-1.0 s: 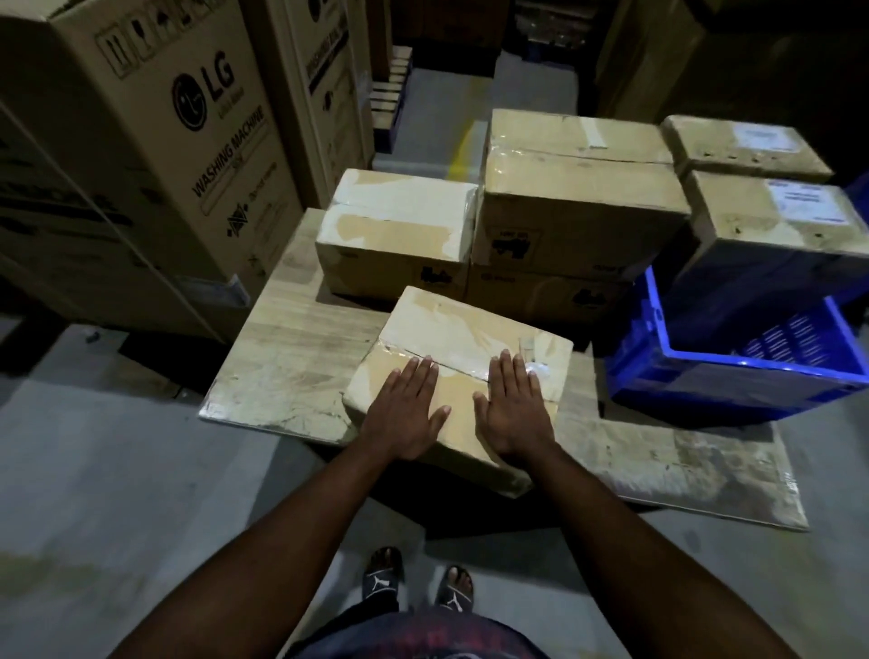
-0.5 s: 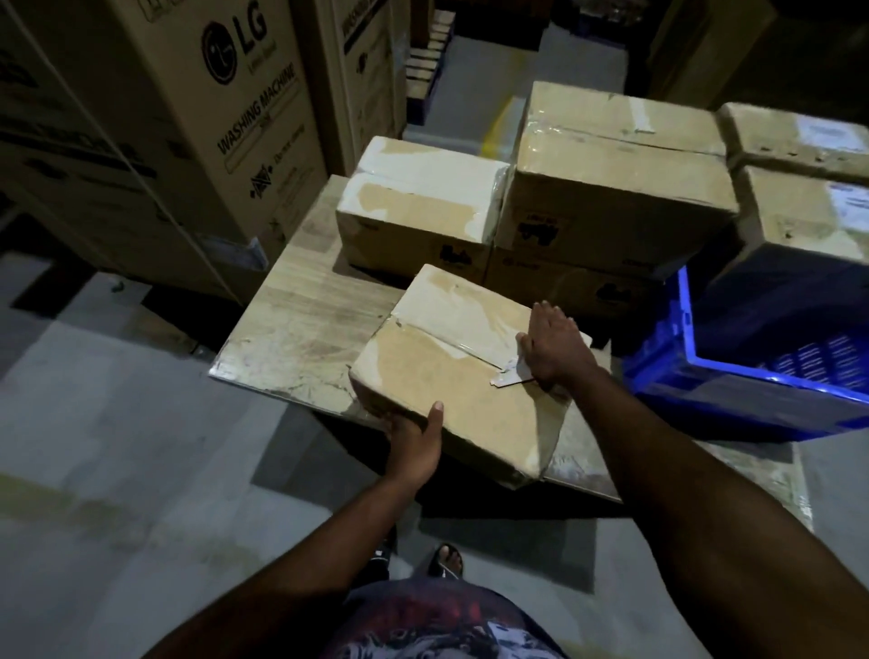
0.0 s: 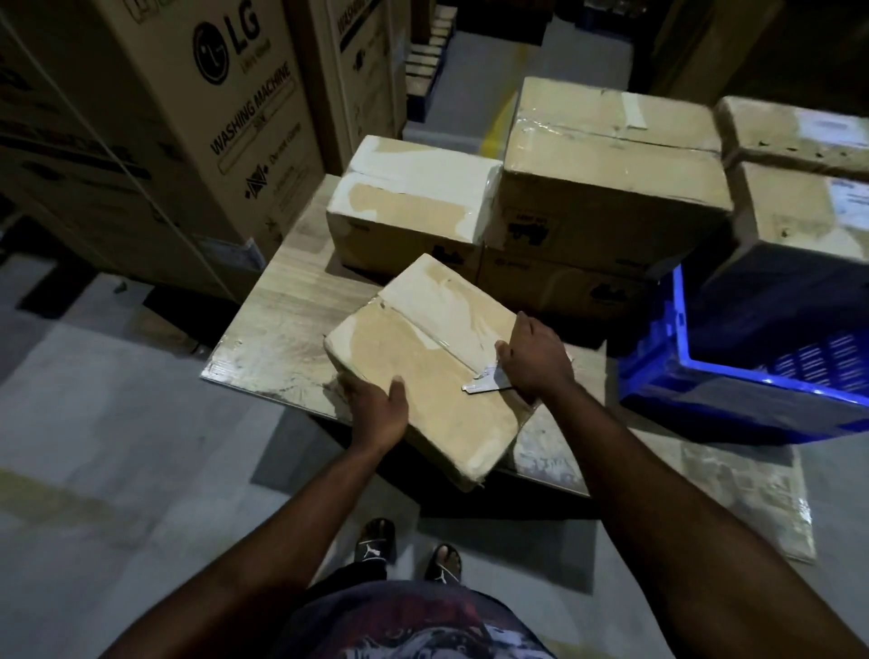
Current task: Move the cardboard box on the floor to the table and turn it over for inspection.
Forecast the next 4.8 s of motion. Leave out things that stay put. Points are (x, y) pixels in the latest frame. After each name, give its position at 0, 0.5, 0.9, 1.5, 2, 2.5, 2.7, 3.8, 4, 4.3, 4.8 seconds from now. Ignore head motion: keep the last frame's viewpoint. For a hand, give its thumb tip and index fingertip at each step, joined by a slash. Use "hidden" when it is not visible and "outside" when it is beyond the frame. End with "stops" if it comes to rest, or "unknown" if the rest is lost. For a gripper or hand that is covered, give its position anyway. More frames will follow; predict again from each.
cardboard box with torn white label: (441, 364) (421, 354) (353, 322) (346, 319) (342, 298) (354, 199) (366, 162) (408, 124) stops
left hand: (397, 378)/(343, 376) (376, 306)/(349, 278) (302, 276)/(288, 257) (296, 272)/(295, 272) (273, 262)/(272, 260) (257, 167)/(240, 144) (271, 155)/(254, 110) (343, 89)/(345, 73) (350, 93)/(352, 78) (351, 78)/(343, 75) (363, 97)/(350, 43)
right hand: (500, 343)/(526, 315) (471, 323)/(491, 293) (400, 295)/(416, 261) (414, 329)/(442, 314) (421, 287)/(439, 263) (446, 164)/(458, 133) (465, 118)/(473, 93) (472, 98)/(521, 85) (469, 106)/(503, 91) (471, 100)/(505, 93) (467, 107)/(504, 96)

